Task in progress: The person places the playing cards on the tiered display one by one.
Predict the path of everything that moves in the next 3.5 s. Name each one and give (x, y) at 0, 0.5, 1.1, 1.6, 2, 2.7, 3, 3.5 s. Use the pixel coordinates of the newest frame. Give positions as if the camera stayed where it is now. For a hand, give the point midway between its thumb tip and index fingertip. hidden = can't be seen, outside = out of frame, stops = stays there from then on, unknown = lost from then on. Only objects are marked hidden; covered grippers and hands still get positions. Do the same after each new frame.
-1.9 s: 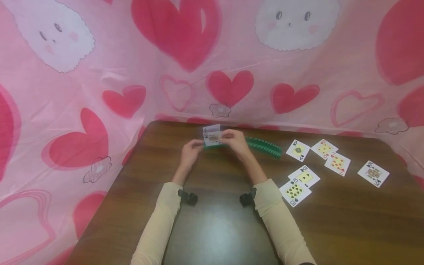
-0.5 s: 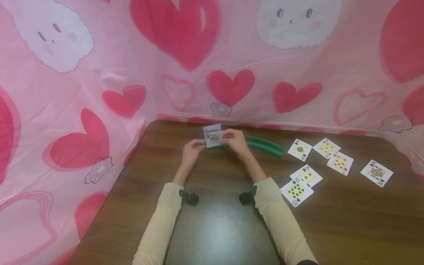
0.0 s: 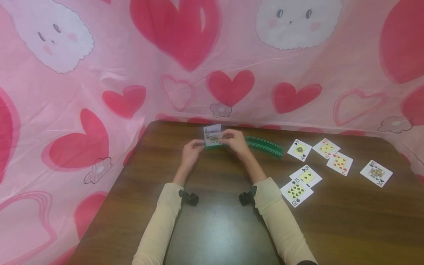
right hand: (220, 138) (220, 138) (219, 136) (220, 135) (219, 136) (218, 136) (231, 133) (279, 128)

